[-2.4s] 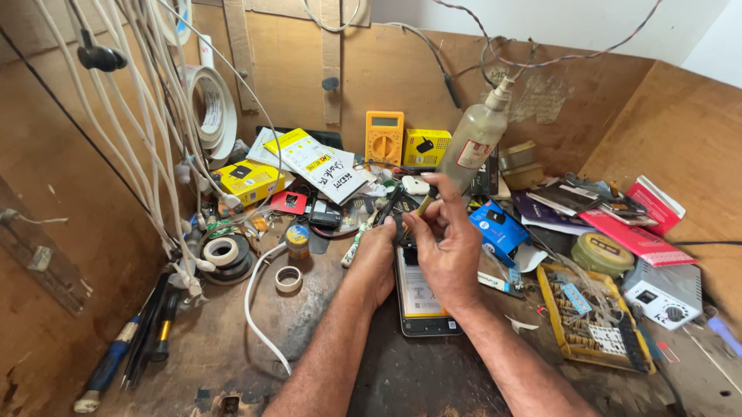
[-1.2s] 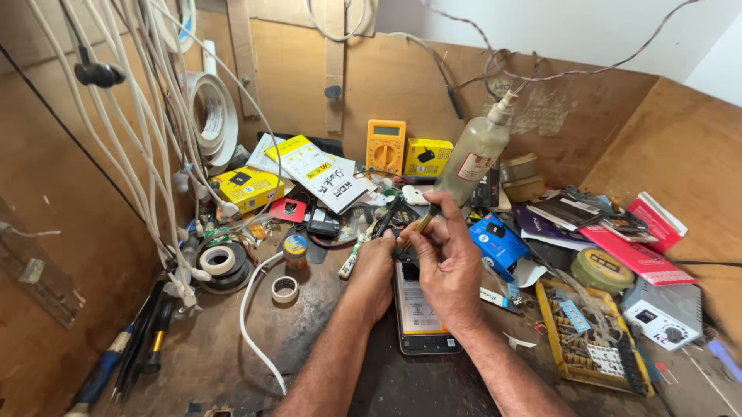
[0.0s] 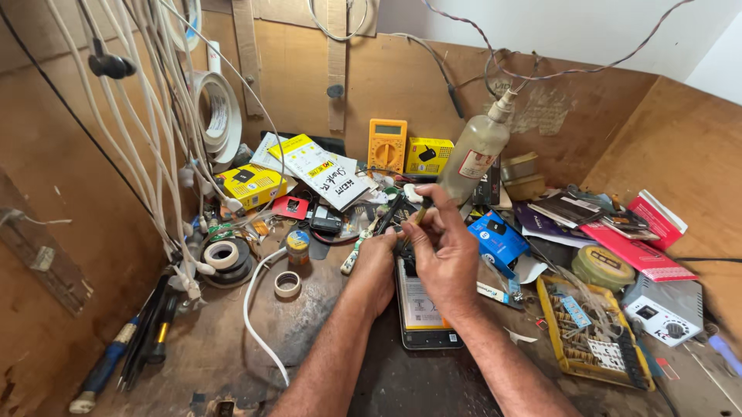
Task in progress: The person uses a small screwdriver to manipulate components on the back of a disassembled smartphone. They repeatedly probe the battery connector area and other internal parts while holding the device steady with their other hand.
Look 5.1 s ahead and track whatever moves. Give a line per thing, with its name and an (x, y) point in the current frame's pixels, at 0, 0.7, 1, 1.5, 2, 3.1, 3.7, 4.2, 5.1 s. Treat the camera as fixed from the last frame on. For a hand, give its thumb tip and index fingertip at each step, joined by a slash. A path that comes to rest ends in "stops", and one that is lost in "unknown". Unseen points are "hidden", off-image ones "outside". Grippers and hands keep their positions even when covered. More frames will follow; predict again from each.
small yellow screwdriver: (415, 222) (414, 222) (415, 225) (426, 230) (421, 218) (428, 222) (427, 221) (428, 213) (478, 219)
left hand: (395, 230)/(413, 233) (393, 228)/(416, 234) (392, 228)/(412, 235) (394, 233)/(413, 241) (395, 231)/(415, 238) (378, 225)/(408, 232) (378, 226)/(408, 232) (381, 225)/(409, 231) (392, 230)/(408, 231)
right hand: (401, 225)/(416, 189) (406, 215)/(418, 197) (414, 233)/(424, 220) (425, 245)/(412, 237) (408, 219)/(422, 186) (431, 216)/(441, 182) (421, 218)/(438, 183) (415, 226)/(441, 180) (473, 220)/(505, 188)

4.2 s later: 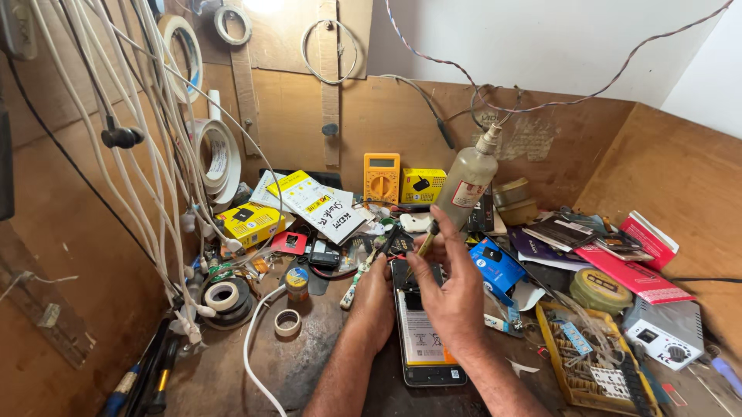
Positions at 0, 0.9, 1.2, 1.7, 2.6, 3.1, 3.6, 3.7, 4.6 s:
small yellow screwdriver: (424, 247) (474, 249) (463, 249) (465, 242) (458, 241) (457, 239) (454, 241) (452, 241) (452, 247)
left hand: (381, 256)/(409, 260) (392, 261)/(408, 261) (394, 261)/(410, 262) (393, 261)/(410, 262) (399, 261)/(413, 264) (404, 266)/(417, 266) (398, 264)/(415, 268) (393, 261)/(412, 264) (392, 262)/(417, 266)
right hand: (413, 259)/(435, 214) (470, 250)/(498, 218) (459, 249)/(488, 216) (464, 240)/(493, 209) (450, 242)/(470, 210) (446, 245)/(470, 206) (443, 249)/(464, 209) (440, 250)/(463, 208) (437, 257)/(462, 213)

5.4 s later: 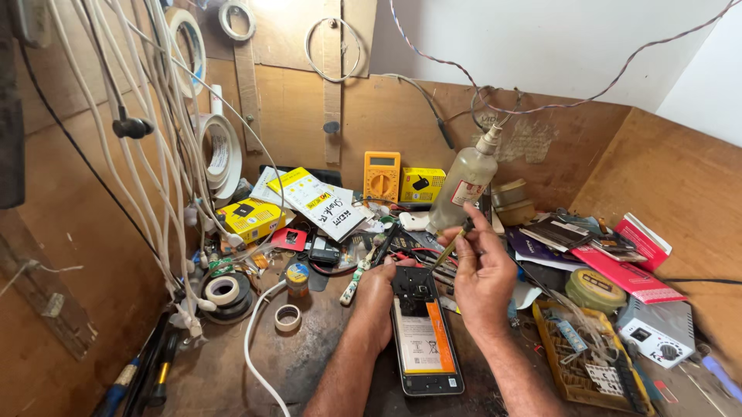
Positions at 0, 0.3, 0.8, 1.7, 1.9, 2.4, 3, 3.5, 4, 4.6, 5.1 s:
right hand: (454, 240)/(464, 209) (455, 234)/(459, 218) (448, 240)/(466, 206) (458, 243)/(489, 205) (449, 248)/(480, 209) (444, 247)/(470, 211) (433, 251)/(459, 215) (433, 252)/(456, 211) (433, 255)/(457, 213) (430, 253)/(454, 212) (426, 257)/(456, 213)

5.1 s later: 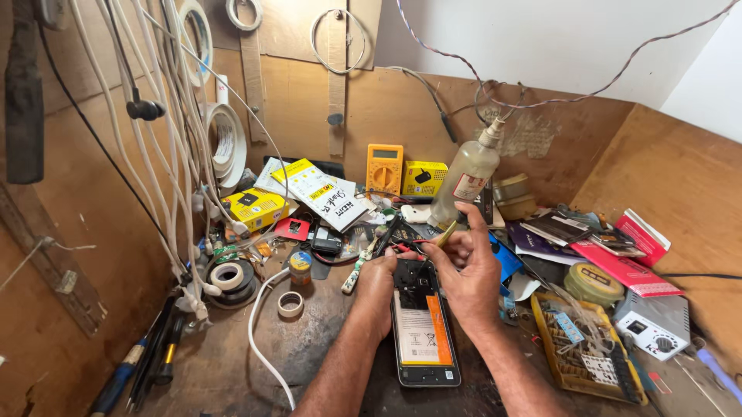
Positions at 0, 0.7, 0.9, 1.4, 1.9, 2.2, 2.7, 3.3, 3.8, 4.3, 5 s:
small yellow screwdriver: (444, 235) (447, 237) (448, 236) (443, 238) (448, 237) (451, 238) (439, 232) (440, 232) (446, 232) (448, 237) (459, 230)
right hand: (426, 246)/(458, 202) (432, 244)/(462, 203) (433, 245)/(462, 203) (427, 242)/(455, 205) (434, 240)/(458, 207) (446, 237)/(467, 203) (424, 233)/(443, 199) (441, 225)/(452, 192) (437, 231)/(456, 198) (447, 229)/(464, 198) (450, 235)/(486, 194)

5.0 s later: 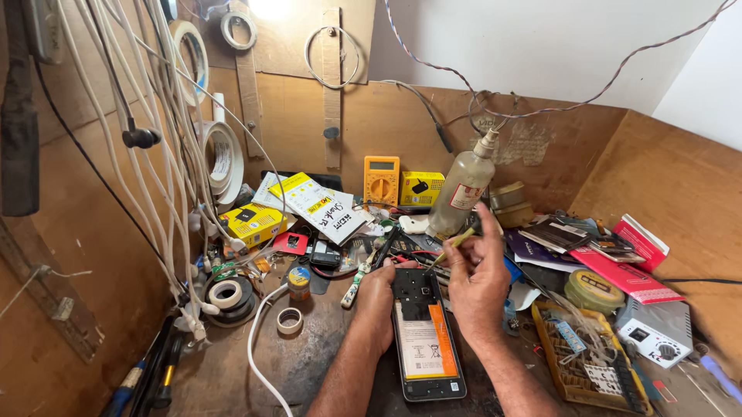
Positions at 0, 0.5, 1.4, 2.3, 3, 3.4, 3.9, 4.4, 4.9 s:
small yellow screwdriver: (457, 241) (438, 244) (428, 240) (432, 242) (433, 244) (434, 244) (430, 251) (432, 251) (439, 249)
left hand: (388, 259)/(417, 266) (383, 258)/(415, 265) (406, 277)/(413, 263) (410, 279)/(418, 266) (409, 279)/(418, 269) (409, 279)/(417, 270) (389, 262)/(416, 269) (406, 280)/(422, 269) (412, 283)/(420, 273)
right hand: (448, 246)/(481, 205) (429, 248)/(460, 211) (411, 251)/(435, 209) (416, 251)/(440, 210) (422, 248)/(444, 211) (424, 239)/(443, 208) (434, 244)/(445, 213) (436, 243)/(453, 209) (435, 244)/(453, 212)

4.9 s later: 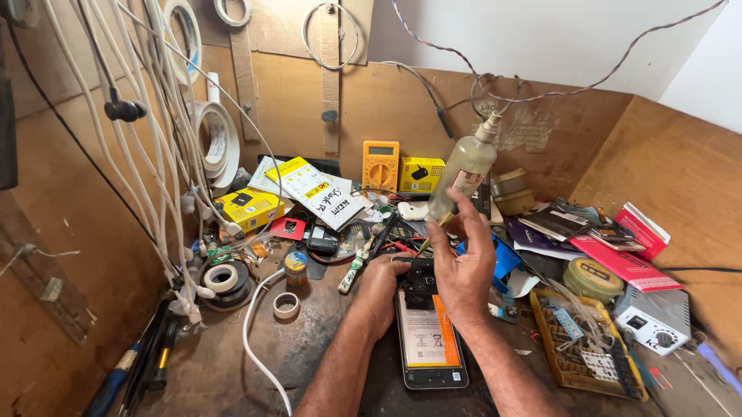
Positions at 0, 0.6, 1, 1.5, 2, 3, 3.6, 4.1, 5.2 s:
opened smartphone with exposed battery: (429, 326) (429, 327) (429, 325) (393, 295) (381, 302) (392, 291) (380, 286) stops
small yellow screwdriver: (436, 231) (434, 232) (449, 230) (465, 247) (462, 263) (464, 256) (474, 256) stops
left hand: (408, 266)/(416, 257) (405, 264)/(416, 253) (396, 256)/(416, 255) (379, 227)/(393, 231) (380, 230)/(391, 240) (396, 282)/(390, 259) (400, 282)/(407, 284) (401, 279)/(410, 273) (388, 280)/(397, 273)
right hand: (432, 225)/(450, 193) (436, 227)/(450, 191) (453, 226)/(482, 189) (447, 242)/(453, 247) (438, 275)/(456, 268) (444, 247)/(439, 262) (459, 241)/(454, 261) stops

